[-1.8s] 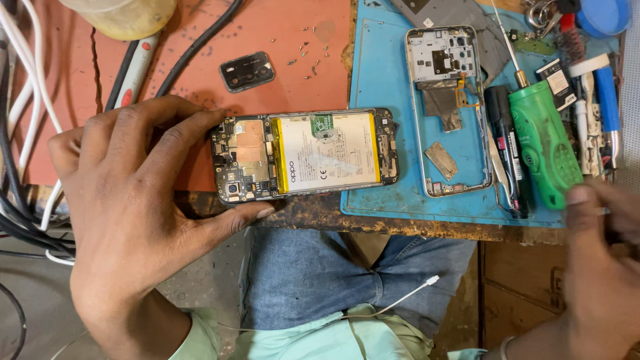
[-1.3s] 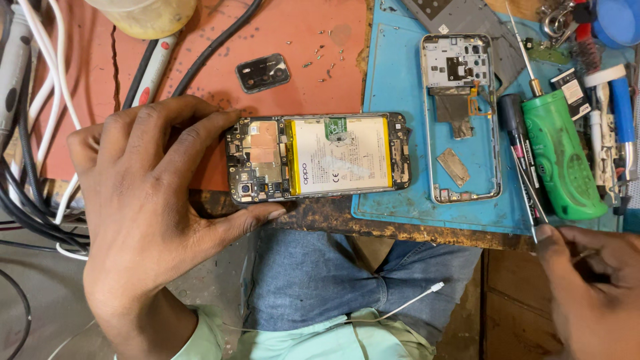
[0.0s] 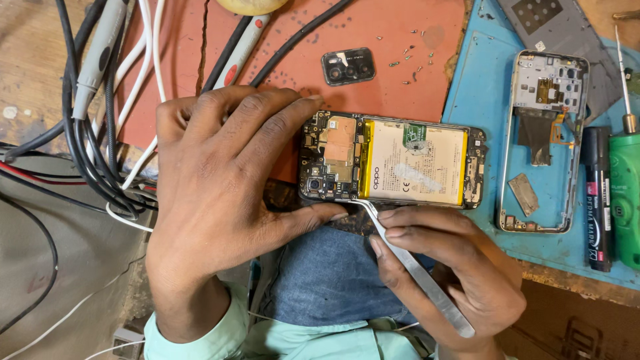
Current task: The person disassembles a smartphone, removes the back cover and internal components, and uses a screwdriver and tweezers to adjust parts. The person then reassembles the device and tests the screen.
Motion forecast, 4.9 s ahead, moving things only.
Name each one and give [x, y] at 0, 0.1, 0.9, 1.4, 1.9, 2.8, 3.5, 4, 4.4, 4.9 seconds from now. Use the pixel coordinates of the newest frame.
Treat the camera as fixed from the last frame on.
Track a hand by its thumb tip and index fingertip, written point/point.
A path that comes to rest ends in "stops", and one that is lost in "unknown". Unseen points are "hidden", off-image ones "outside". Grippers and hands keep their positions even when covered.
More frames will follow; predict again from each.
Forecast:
curved metal tweezers: [420, 272] [418, 273] [453, 267] [422, 275] [397, 285] [438, 263] [443, 260] [438, 265] stops
left hand: [338, 218]/[308, 100] [338, 216]/[306, 99] [337, 214]/[306, 92] [338, 216]/[305, 94] [337, 217]/[304, 94] [341, 218]/[306, 95] [339, 218]/[304, 94] [334, 213]/[293, 87] stops
right hand: [379, 245]/[403, 225] [375, 242]/[394, 223] [400, 222]/[429, 215] [381, 237]/[404, 232] [354, 241]/[368, 226] [392, 220]/[407, 209] [395, 218]/[412, 208] [392, 223]/[410, 213] stops

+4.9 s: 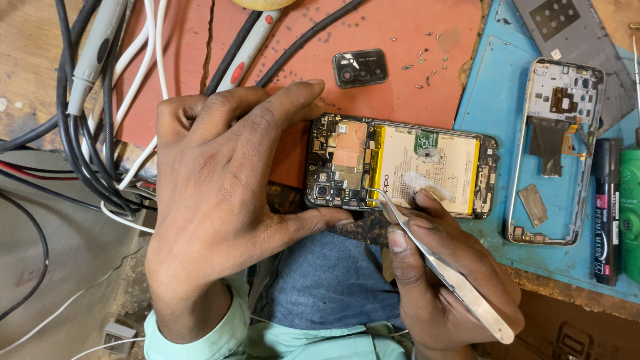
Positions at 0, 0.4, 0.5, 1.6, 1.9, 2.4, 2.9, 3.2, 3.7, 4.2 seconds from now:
opened Oppo smartphone: [401, 166] [402, 165] [402, 167] [414, 197] [373, 187] [399, 238] [405, 246] [407, 245] [408, 247] [406, 239]
curved metal tweezers: [450, 274] [447, 273] [446, 274] [592, 304] [622, 318] [556, 284] [566, 276] [564, 244] [553, 236] [518, 302]
phone motherboard with copper shield: [341, 160] [343, 151] [343, 151] [388, 197] [345, 139] [407, 185] [418, 200] [422, 198] [420, 200] [422, 189]
left hand: [345, 220]/[308, 86] [346, 218]/[350, 164] [346, 217]/[355, 170] [407, 267]/[332, 121] [282, 211]/[299, 74] [324, 145]/[422, 112] [333, 154]/[437, 129] [343, 153]/[440, 131] [381, 208]/[438, 141] [363, 176]/[443, 139]
right hand: [403, 231]/[422, 223] [401, 231]/[420, 221] [401, 231]/[420, 221] [555, 271]/[587, 261] [575, 282]/[605, 274] [515, 248]/[552, 248] [514, 251]/[539, 246] [521, 246]/[537, 229] [516, 238]/[536, 217] [481, 286]/[502, 270]

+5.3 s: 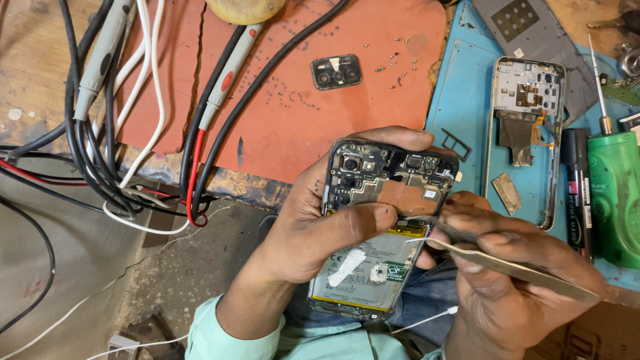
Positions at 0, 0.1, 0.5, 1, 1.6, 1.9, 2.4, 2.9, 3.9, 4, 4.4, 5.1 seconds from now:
curved metal tweezers: [510, 266] [526, 258] [540, 255] [529, 241] [544, 254] [548, 231] [547, 232] [547, 236] [490, 163] [494, 166] [530, 216] [490, 254]
phone motherboard with copper shield: [390, 182] [391, 182] [391, 188] [393, 195] [393, 193] [395, 194] [395, 197] [396, 198] [396, 192] stops
left hand: [386, 212]/[420, 143] [388, 216]/[419, 142] [382, 231]/[419, 145] [379, 240]/[416, 158] [380, 241]/[418, 149] [382, 250]/[417, 155] [382, 246]/[417, 154] [379, 243]/[414, 156] [386, 239]/[410, 158] [387, 242]/[408, 164] [390, 241]/[412, 166] [395, 235]/[411, 158]
right hand: [483, 259]/[491, 244] [497, 246]/[511, 239] [498, 229]/[526, 232] [492, 237]/[513, 231] [492, 237]/[523, 236] [513, 230]/[527, 225] [515, 234]/[530, 231] [518, 237]/[537, 234] [462, 192]/[502, 135] [464, 191]/[500, 133] [493, 220]/[506, 174] [443, 237]/[479, 181]

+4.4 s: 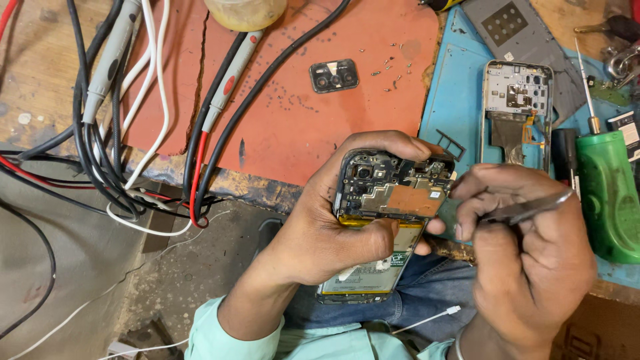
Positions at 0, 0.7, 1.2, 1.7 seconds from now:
curved metal tweezers: [522, 210] [483, 245] [522, 227] [518, 223]
phone motherboard with copper shield: [396, 187] [395, 185] [395, 195] [398, 208]
right hand: [487, 215]/[498, 169] [438, 230]/[471, 176] [435, 214]/[461, 190] [442, 221]/[458, 200]

